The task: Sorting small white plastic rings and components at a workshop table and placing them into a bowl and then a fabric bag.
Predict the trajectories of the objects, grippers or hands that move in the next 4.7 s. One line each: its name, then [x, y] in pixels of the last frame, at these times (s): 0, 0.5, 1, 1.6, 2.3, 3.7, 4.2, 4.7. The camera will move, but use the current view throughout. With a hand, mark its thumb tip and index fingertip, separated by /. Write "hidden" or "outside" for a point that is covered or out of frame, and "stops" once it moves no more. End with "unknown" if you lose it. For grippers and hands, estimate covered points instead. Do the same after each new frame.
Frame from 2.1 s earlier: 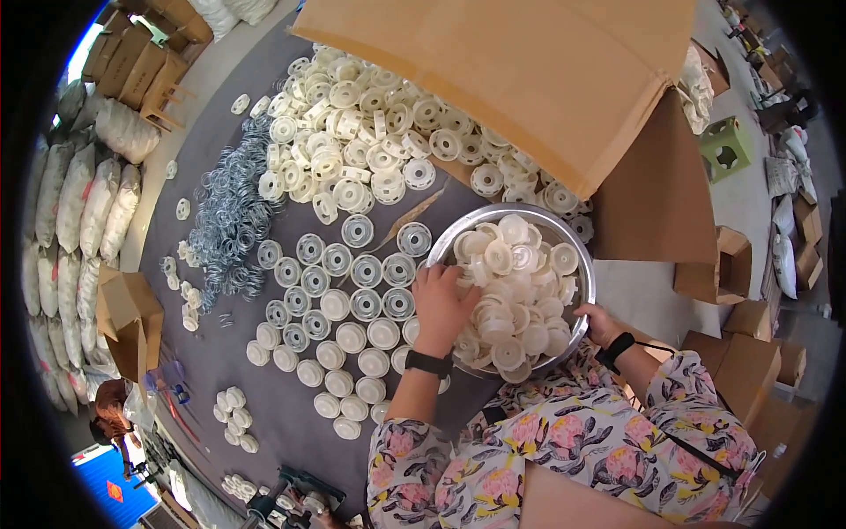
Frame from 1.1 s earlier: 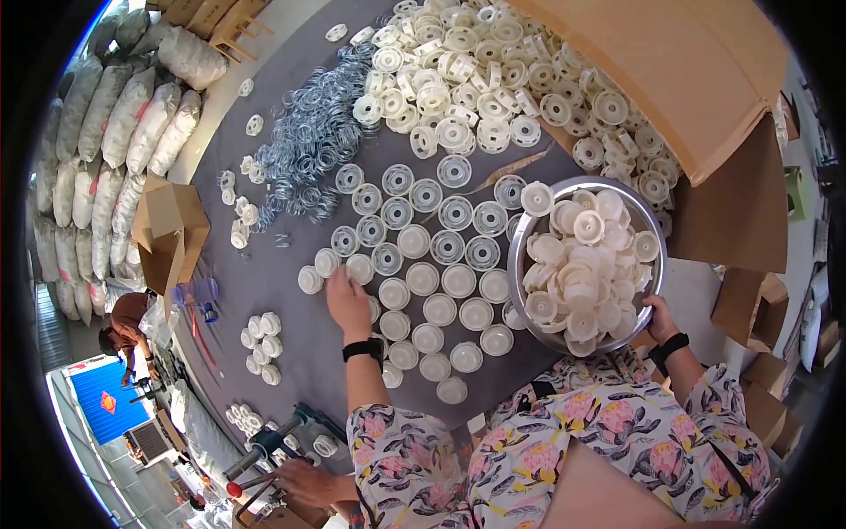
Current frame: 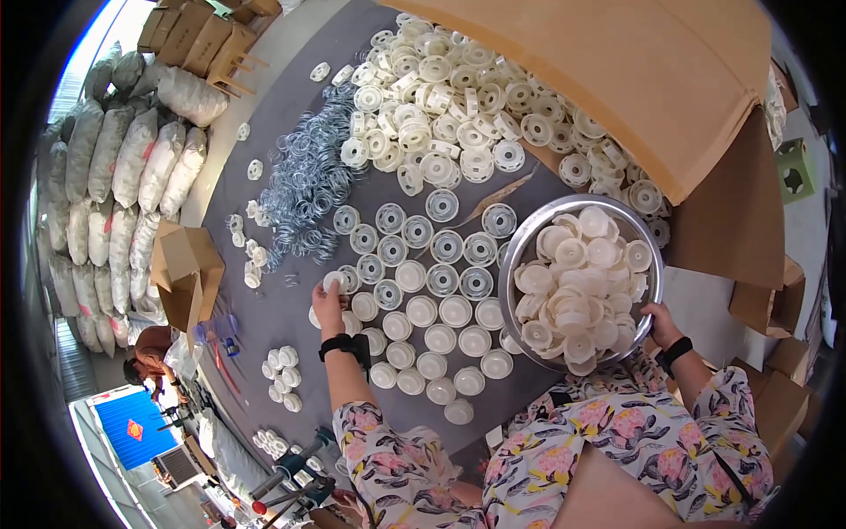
white plastic cap: hidden hidden hidden [541, 277] [389, 292] [413, 279] stops
white plastic cap: hidden hidden hidden hidden hidden hidden [533, 288] [391, 251]
left hand: [333, 278]/[331, 278] [347, 280]/[331, 272] [349, 281]/[333, 272] [543, 286]/[542, 259] [396, 293]/[380, 280] [368, 284]/[361, 268] [518, 297]/[527, 268] [396, 256]/[373, 244]

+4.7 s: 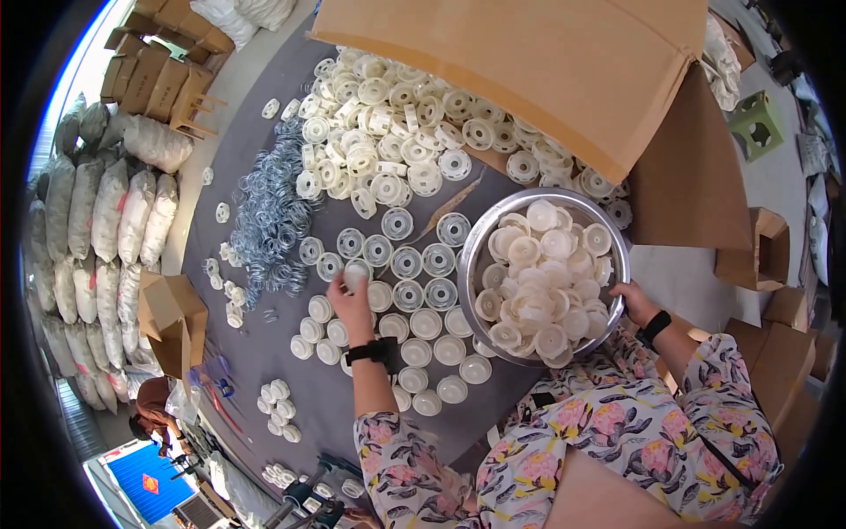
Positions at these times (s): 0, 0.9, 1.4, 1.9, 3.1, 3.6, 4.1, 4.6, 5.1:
white plastic cap: hidden [501, 245] [493, 267] [345, 250] [394, 258] [353, 250] [351, 255] [370, 253] [367, 251]
left hand: [364, 278]/[341, 269] [499, 267]/[494, 230] [504, 287]/[488, 252] [357, 246]/[337, 242] [419, 263]/[386, 250] [371, 251]/[343, 243] [364, 258]/[348, 247] [384, 259]/[354, 247] [380, 259]/[360, 244]

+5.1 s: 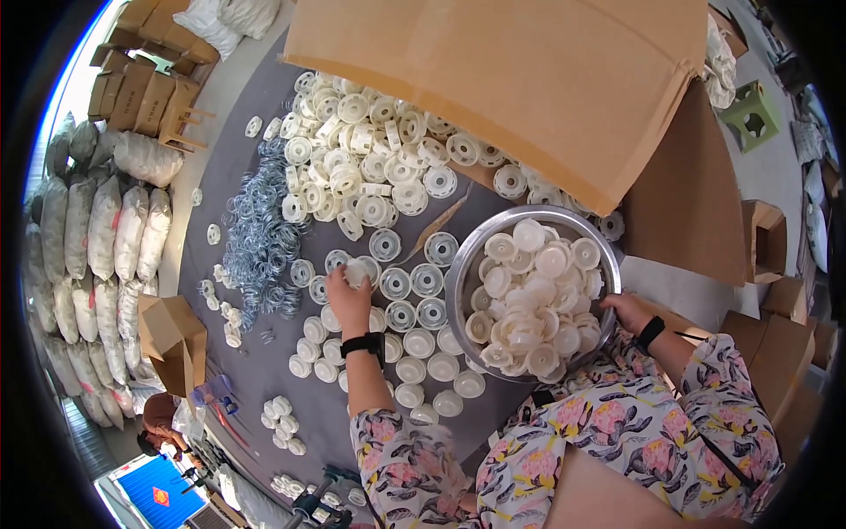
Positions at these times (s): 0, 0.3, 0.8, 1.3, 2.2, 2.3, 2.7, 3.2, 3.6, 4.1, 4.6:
white plastic cap: hidden hidden hidden hidden hidden hidden hidden hidden [483, 262] [316, 297] hidden
left hand: [369, 279]/[348, 265] [390, 272]/[370, 256] [490, 302]/[484, 277] [483, 304]/[485, 278] [343, 272]/[321, 261] [334, 274]/[315, 263] [338, 270]/[315, 257] [458, 277]/[455, 250] [476, 269]/[475, 242] [309, 295]/[302, 293] [358, 285]/[343, 271]

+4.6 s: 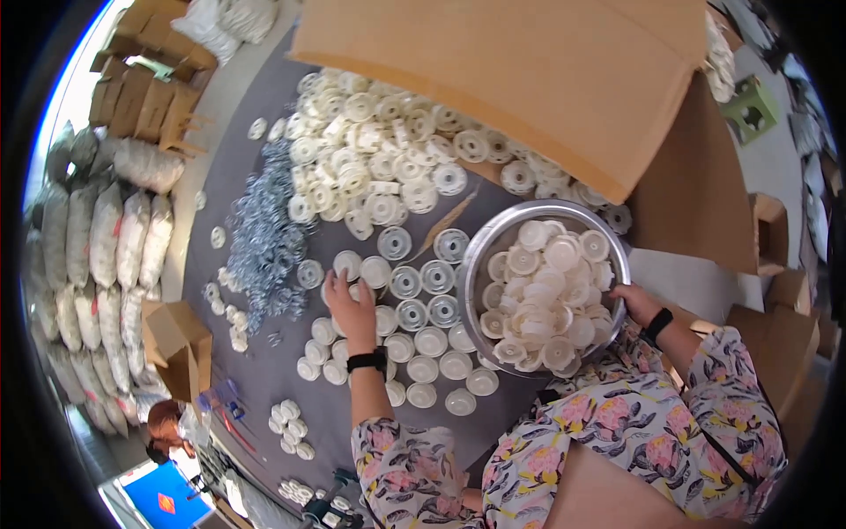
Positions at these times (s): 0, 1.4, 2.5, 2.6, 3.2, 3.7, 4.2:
steel bowl of white caps: [545, 288] [548, 291] [521, 280] [530, 268] [523, 277] [517, 292] [536, 285]
white plastic cap: hidden [305, 277] hidden hidden hidden hidden [321, 292]
left hand: [366, 285]/[350, 271] [310, 273]/[295, 268] [521, 308]/[518, 285] [540, 298]/[536, 273] [500, 280]/[497, 268] [507, 308]/[487, 274] [472, 296]/[456, 280]
right hand: [613, 291]/[609, 294] [618, 294]/[612, 294] [582, 272]/[581, 276] [584, 262]/[585, 267] [573, 265]/[573, 271] [563, 274]/[566, 283] [601, 274]/[591, 268]

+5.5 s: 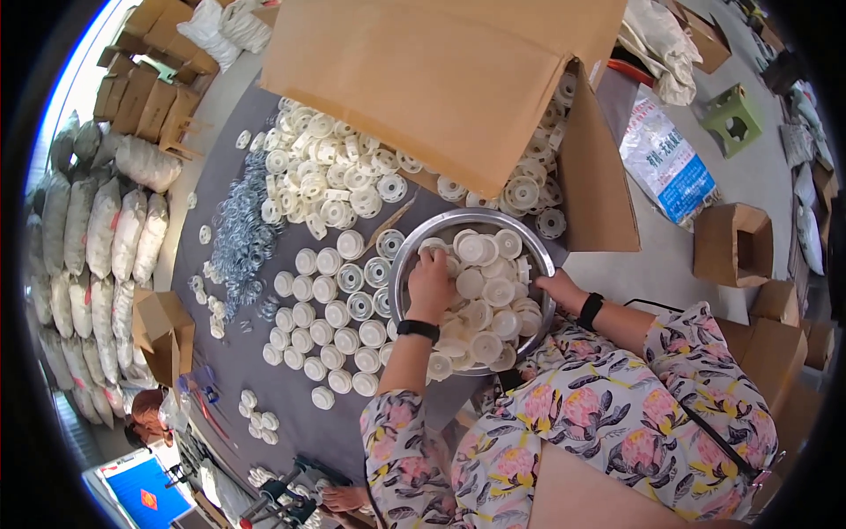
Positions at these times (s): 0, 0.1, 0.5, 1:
white plastic cap: [432, 250] [429, 254] [342, 284] [351, 281]
left hand: [450, 274]/[439, 255] [446, 278]/[433, 262] [356, 277]/[341, 284] [369, 298]/[357, 279]

